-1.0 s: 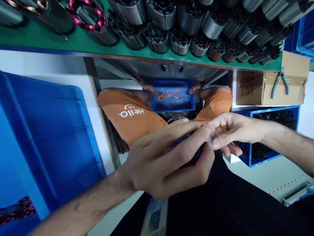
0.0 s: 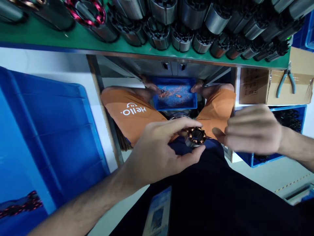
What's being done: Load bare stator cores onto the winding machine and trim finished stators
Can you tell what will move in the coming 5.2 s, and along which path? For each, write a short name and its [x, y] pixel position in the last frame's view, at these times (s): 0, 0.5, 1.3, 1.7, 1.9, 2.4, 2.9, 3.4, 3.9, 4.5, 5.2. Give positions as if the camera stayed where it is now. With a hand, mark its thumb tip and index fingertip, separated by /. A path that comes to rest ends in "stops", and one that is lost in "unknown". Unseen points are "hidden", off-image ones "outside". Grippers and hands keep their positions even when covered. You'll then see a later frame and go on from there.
copper-wound stator: [195, 136] [201, 142] [192, 145] hidden outside outside stops
copper-wound stator: hidden hidden hidden hidden hidden hidden [190, 123] [211, 109] [203, 108] [200, 125] [195, 123]
left hand: [200, 142]/[202, 129] [202, 142]/[208, 137] [192, 148]/[194, 140] unknown
right hand: [215, 154]/[239, 146] [209, 149]/[226, 149] [216, 145]/[225, 150] unknown

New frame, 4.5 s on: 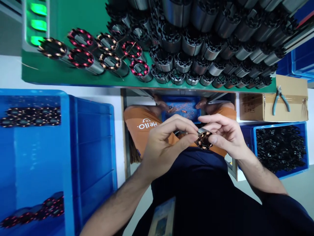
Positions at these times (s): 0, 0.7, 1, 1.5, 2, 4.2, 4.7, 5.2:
copper-wound stator: [204, 138] [200, 137] [195, 140] [193, 129] [193, 136] [199, 141] [200, 142] [207, 146]
left hand: [198, 135]/[198, 137] [208, 147]/[203, 118] [204, 139]/[199, 130] [205, 131]/[198, 121] [208, 136]/[200, 125] [199, 145]/[204, 143] [203, 148]/[207, 138] [205, 147]/[212, 142]
right hand: [207, 142]/[198, 119] [201, 143]/[195, 117] [215, 122]/[214, 123] [206, 135]/[207, 133] [197, 136]/[191, 126] [220, 140]/[223, 140] [217, 149]/[229, 150] [213, 154]/[226, 153]

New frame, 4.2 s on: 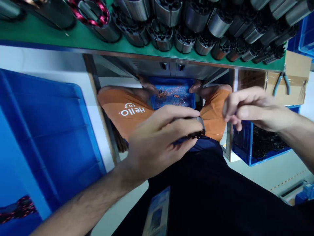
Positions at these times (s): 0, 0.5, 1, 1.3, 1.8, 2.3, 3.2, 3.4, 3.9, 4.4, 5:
copper-wound stator: [195, 129] [196, 130] [205, 134] [203, 133] [178, 135] [177, 126] [157, 134] [157, 133] [150, 106] [168, 106] [114, 107]
teal-handled wire cutters: [283, 79] [283, 79] [283, 79] [283, 79] [283, 79] [282, 85] [189, 133] [188, 133] [190, 116] [185, 119] [182, 111]
left hand: [195, 133]/[202, 131] [200, 136]/[205, 124] [203, 136]/[211, 130] [198, 135]/[208, 142] [186, 140]/[185, 132] [185, 129]/[184, 128] [171, 129]/[161, 136] [168, 129]/[164, 136] [148, 106]/[149, 111] [173, 109]/[172, 108] [102, 112]/[118, 114]
right hand: [222, 127]/[224, 127] [217, 138]/[232, 138] [212, 143]/[226, 141] [230, 139]/[230, 136] [247, 105]/[249, 103] [273, 94]/[282, 92] [194, 144]/[176, 126] [194, 142]/[176, 128] [190, 119]/[181, 102] [186, 121]/[182, 98] [184, 120]/[177, 102]

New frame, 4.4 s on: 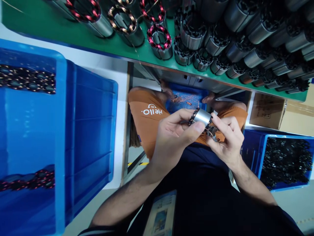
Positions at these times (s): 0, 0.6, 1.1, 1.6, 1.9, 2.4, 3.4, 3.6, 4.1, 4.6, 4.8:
copper-wound stator: [61, 8] [61, 8] [61, 8] [61, 8] [61, 8] hidden [183, 132] [174, 125] [185, 118] [189, 116] [187, 114]
copper-wound stator: [201, 119] [156, 111] [65, 107] [50, 91] hidden hidden hidden hidden hidden hidden hidden
teal-handled wire cutters: [211, 132] [204, 122] [205, 129] [205, 133] [198, 134] [208, 136] [210, 138] [208, 126] [202, 131] [204, 129] [204, 127]
left hand: [205, 123]/[203, 121] [150, 114]/[155, 116] [76, 107]/[72, 105] [64, 90]/[51, 83] [6, 3]/outside unknown
right hand: [206, 133]/[212, 113] [200, 130]/[198, 113] unknown

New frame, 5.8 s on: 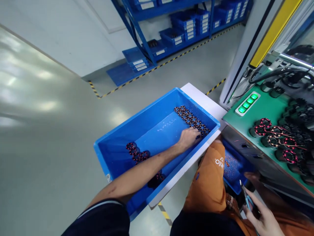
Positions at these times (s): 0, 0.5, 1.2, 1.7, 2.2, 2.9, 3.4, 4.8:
red-wound stator: [258, 130] [258, 130] [301, 189] [295, 219] [303, 234] [310, 222] outside hidden
teal-handled wire cutters: [248, 200] [252, 206] [283, 232] outside outside outside outside [266, 206]
left hand: [200, 138]/[200, 137] [216, 124]/[214, 118] [301, 196]/[310, 198] [305, 232]/[304, 230] outside outside/[304, 227] outside/[312, 227] unknown
right hand: [244, 208]/[242, 190] [249, 217]/[244, 194] outside/[274, 214] outside/[297, 227] outside/[302, 228] outside/[303, 218] [292, 234]/[304, 217] [258, 213]/[259, 193]

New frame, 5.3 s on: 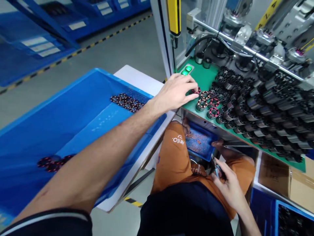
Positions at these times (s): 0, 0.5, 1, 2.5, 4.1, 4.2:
red-wound stator: [196, 91] [214, 149] [212, 160] [224, 151] [53, 158] hidden
teal-handled wire cutters: [217, 170] [223, 173] [225, 174] [227, 165] hidden [219, 152]
left hand: [200, 97]/[199, 93] [218, 153]/[219, 153] [221, 167]/[217, 164] [231, 154]/[223, 153] [72, 150]/[69, 148] [84, 144]/[77, 141]
right hand: [213, 173]/[212, 158] [218, 180]/[218, 160] [218, 181]/[219, 158] [222, 166]/[230, 150] unknown

